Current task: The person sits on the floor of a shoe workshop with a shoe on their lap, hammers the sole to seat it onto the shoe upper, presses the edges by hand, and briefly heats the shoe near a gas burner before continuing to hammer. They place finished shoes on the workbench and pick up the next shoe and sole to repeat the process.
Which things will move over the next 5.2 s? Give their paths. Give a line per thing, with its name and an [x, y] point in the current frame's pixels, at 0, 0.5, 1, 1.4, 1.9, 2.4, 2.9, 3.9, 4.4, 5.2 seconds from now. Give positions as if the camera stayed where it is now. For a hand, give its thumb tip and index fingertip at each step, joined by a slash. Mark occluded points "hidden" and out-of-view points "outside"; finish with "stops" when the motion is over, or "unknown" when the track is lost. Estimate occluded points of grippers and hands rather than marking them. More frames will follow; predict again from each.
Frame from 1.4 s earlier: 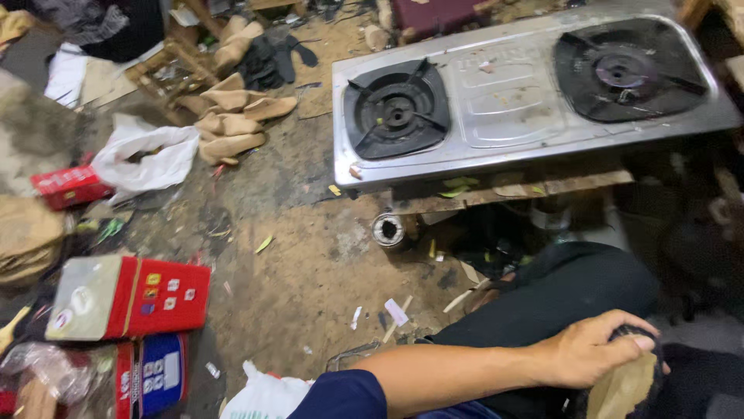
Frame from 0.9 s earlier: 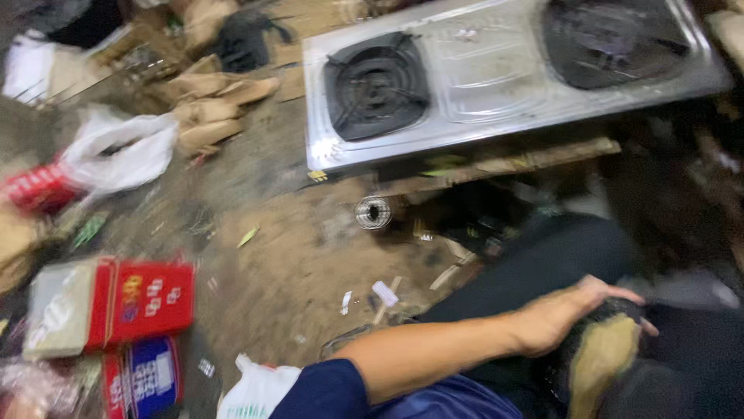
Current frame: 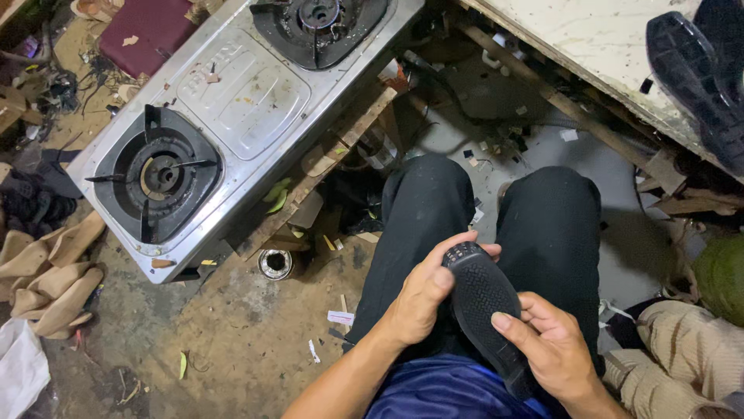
black woven shoe with black sole: [488, 312] [482, 323] [457, 343] [438, 345] [445, 361] [453, 360] [504, 305] [509, 309] [507, 316] [473, 316]
left hand: [447, 270]/[475, 234] [460, 284]/[465, 246] [444, 302]/[452, 285] [400, 323]/[402, 308] [411, 333]/[402, 314] [444, 361]/[434, 331] [465, 328]/[455, 295] [513, 289]/[502, 265] [519, 292]/[526, 242] [474, 324]/[472, 282]
right hand: [500, 320]/[491, 309] [491, 333]/[483, 323] [464, 353]/[459, 345] [468, 385]/[469, 369] [472, 399]/[479, 393] [467, 384]/[478, 378] [537, 321]/[562, 284] [522, 311]/[538, 292] [521, 311]/[533, 293] [481, 339]/[494, 321]

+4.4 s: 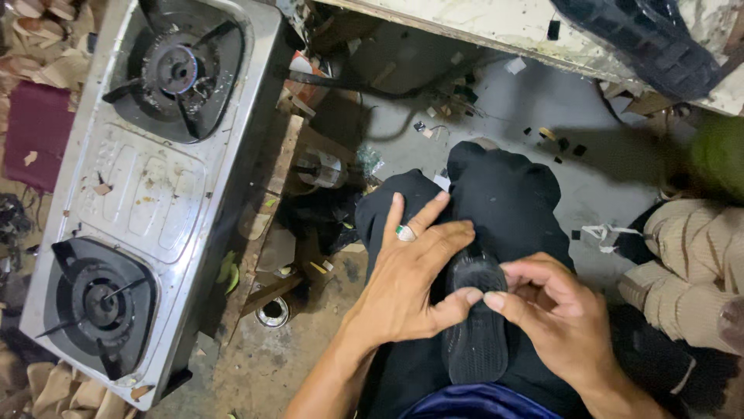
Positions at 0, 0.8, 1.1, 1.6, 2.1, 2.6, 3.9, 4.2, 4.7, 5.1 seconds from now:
black woven shoe with black sole: [477, 320] [437, 339] [416, 357] [417, 364] [426, 372] [432, 367] [474, 380] [479, 390] [476, 396] [464, 393]
left hand: [474, 299]/[468, 239] [435, 355]/[417, 315] [416, 385]/[408, 340] [414, 391]/[410, 369] [400, 403]/[399, 368] [422, 389]/[405, 379] [458, 418]/[451, 347] outside/[461, 358] outside/[462, 366] outside/[462, 367]
right hand: [495, 300]/[503, 275] [457, 354]/[466, 329] [437, 378]/[444, 350] [427, 390]/[440, 368] [442, 392]/[457, 376] [442, 382]/[459, 374] [498, 396]/[500, 363] [502, 401]/[511, 387] [496, 414]/[488, 374] [481, 412]/[485, 396]

